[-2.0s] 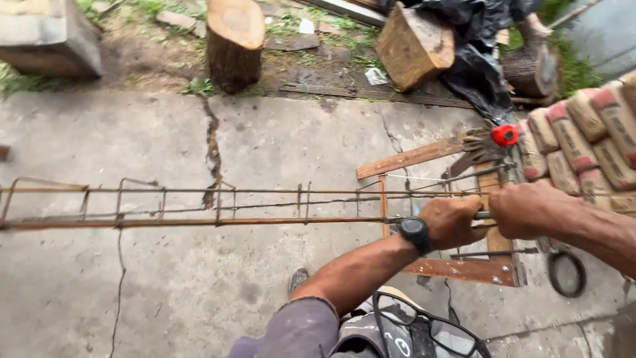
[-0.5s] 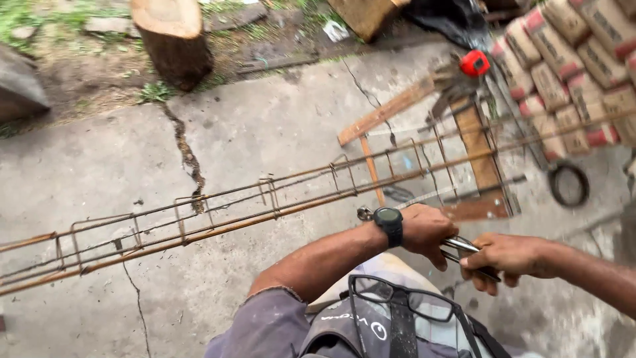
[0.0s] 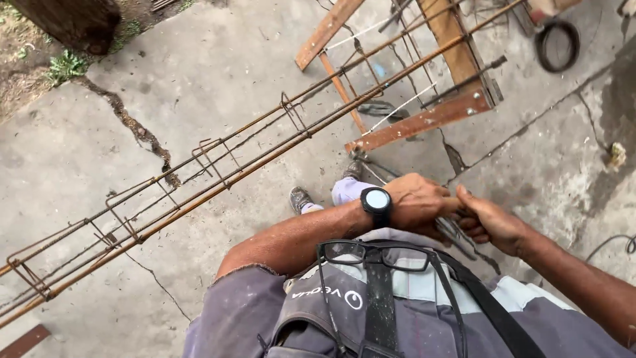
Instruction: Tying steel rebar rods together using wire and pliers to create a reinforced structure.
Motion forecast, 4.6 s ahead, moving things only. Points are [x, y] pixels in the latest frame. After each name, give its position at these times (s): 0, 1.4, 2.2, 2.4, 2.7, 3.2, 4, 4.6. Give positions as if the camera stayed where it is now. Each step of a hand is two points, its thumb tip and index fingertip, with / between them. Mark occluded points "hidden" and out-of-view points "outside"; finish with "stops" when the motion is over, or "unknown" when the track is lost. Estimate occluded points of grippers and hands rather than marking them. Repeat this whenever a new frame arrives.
long steel pliers: [452, 232] [451, 111] [456, 125] [465, 136] [462, 154] [469, 135] [413, 119] [384, 104]
thin tie wire: hidden [426, 114] [379, 171] [359, 192] [354, 191] hidden hidden [345, 166]
left hand: [443, 237]/[449, 212] [380, 54]/[390, 68] [358, 147]/[354, 153] [364, 177]/[358, 171] [348, 173]/[349, 171] [400, 226]/[386, 239] [371, 224]/[371, 230] [354, 184]/[353, 176]
right hand: [456, 188]/[464, 216] [448, 122]/[454, 131] [446, 139]/[451, 148] [454, 149]/[460, 157] [455, 161]/[456, 167] [461, 145]/[454, 157] [421, 135]/[424, 134] [391, 118]/[395, 124]

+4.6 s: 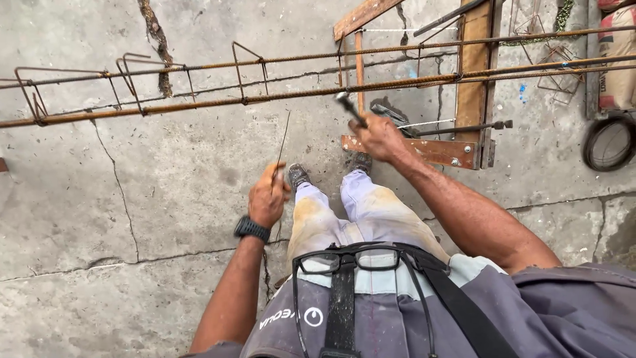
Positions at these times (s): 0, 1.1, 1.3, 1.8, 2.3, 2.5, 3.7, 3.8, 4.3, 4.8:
long steel pliers: [354, 112] [380, 79] [376, 82] [374, 71] [369, 66] [376, 83] [387, 93] [384, 97] [382, 91] [375, 97]
thin tie wire: [281, 154] [332, 148] [347, 102] [349, 92] [348, 92] [347, 95] [350, 93] stops
left hand: [280, 175]/[287, 167] [351, 97]/[352, 119] [350, 96]/[350, 111] [349, 96]/[350, 102] [350, 96]/[346, 108] [349, 97]/[347, 110] [355, 95]/[347, 109] stops
right hand: [353, 129]/[357, 137] [358, 66]/[353, 68] [350, 74]/[352, 75] [359, 54]/[349, 58] [350, 64]/[348, 68] [350, 83]/[353, 87] [363, 96]/[366, 96] [361, 94]/[363, 93] [362, 70]/[362, 71] [348, 77]/[354, 78]

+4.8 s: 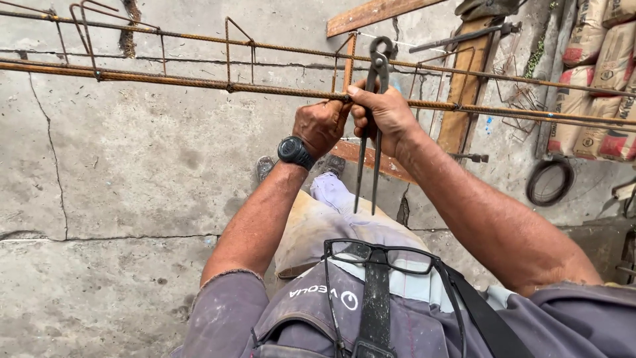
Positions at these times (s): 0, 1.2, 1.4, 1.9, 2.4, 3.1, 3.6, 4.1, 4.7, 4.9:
long steel pliers: [373, 114] [359, 83] [357, 80] [395, 113] [360, 204] [349, 174] [355, 154] [346, 143] [341, 181] [350, 172]
thin tie wire: [348, 102] [253, 161] [255, 167] [306, 182] [289, 196] [284, 192] hidden hidden [352, 198] [361, 201]
left hand: [349, 107]/[339, 118] [337, 108]/[318, 118] [327, 115]/[325, 121] [340, 115]/[354, 108] [339, 114]/[351, 109] [339, 114]/[346, 112] [349, 123]/[355, 123] [377, 117]/[354, 124] [368, 110]/[348, 137] [383, 131]/[362, 137]
right hand: [348, 88]/[353, 90] [342, 94]/[346, 92] [348, 91]/[349, 95] [374, 107]/[380, 99] [356, 211]/[343, 211] [350, 188]/[342, 177] [342, 180]/[354, 188] [339, 172]/[347, 174] [316, 239]/[325, 236] [325, 242]/[336, 240]

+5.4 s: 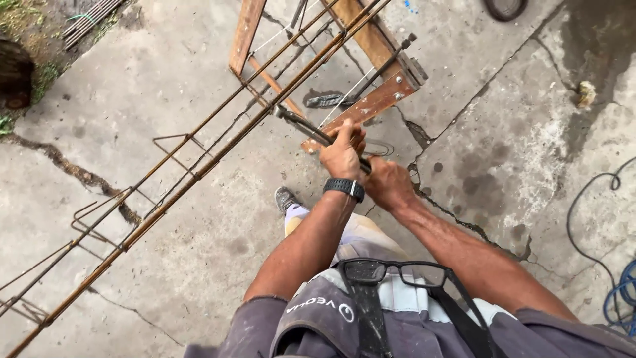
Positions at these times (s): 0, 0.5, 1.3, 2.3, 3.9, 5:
long steel pliers: [323, 139] [331, 153] [334, 134] [332, 141] [414, 87] outside
thin tie wire: [374, 149] hidden hidden hidden [336, 150] outside
left hand: [358, 119]/[348, 128] [347, 132]/[347, 153] [361, 116]/[346, 130] [350, 124]/[343, 137] [310, 202]/[315, 204] outside
right hand: [360, 170]/[369, 171] [365, 199]/[359, 198] [368, 171]/[381, 177] [362, 172]/[376, 164] [410, 105]/[398, 87] outside

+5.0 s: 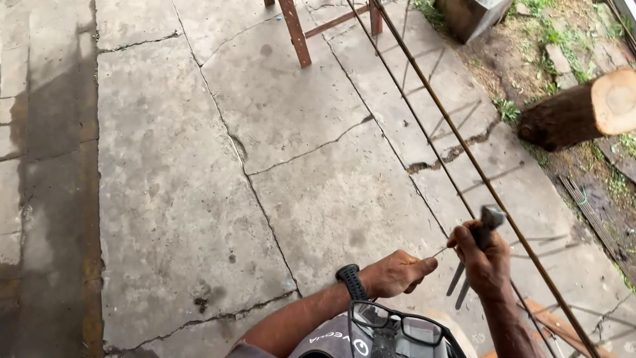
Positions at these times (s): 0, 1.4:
long steel pliers: [475, 249] outside
thin tie wire: [439, 252] outside
left hand: [438, 261]/[405, 282] [200, 12]/[211, 20]
right hand: [458, 230]/[456, 238] outside

